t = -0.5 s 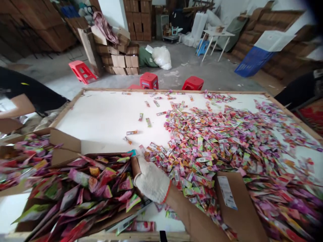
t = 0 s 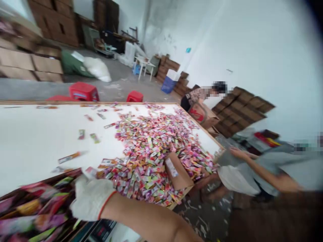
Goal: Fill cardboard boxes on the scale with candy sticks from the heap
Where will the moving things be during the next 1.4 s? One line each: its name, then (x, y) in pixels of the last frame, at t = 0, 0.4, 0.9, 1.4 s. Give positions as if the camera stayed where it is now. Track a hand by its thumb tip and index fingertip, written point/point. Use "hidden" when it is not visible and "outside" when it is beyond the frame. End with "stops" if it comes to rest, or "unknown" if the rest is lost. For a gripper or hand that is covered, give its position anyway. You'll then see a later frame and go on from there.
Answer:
cardboard box of candy sticks: (38, 208) outside outside outside
right hand: (72, 203)/(80, 180) (69, 185)/(81, 180) (15, 225)/(31, 192) (42, 214)/(50, 190)

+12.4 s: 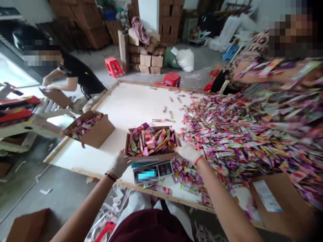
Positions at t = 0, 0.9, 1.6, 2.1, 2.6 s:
cardboard box of candy sticks: (151, 144) (145, 146) (145, 146) (149, 143) (149, 144)
right hand: (175, 148)/(173, 140) (144, 138)/(149, 129) (153, 145)/(152, 146) (174, 130)/(177, 135) (166, 132)/(164, 132)

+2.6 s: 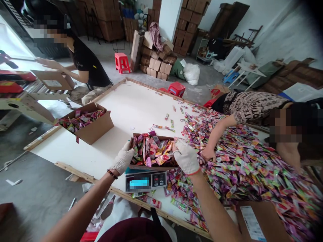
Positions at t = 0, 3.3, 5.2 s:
cardboard box of candy sticks: (153, 152) (100, 127) (100, 127)
left hand: (134, 150)/(136, 143) (110, 160)/(116, 161) (103, 193)/(107, 192)
right hand: (175, 144)/(172, 144) (189, 154)/(189, 145) (166, 147)/(164, 140)

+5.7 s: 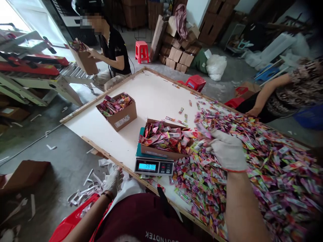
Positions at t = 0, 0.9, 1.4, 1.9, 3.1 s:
handful of candy sticks: (187, 135) (201, 136) (241, 152) hidden hidden

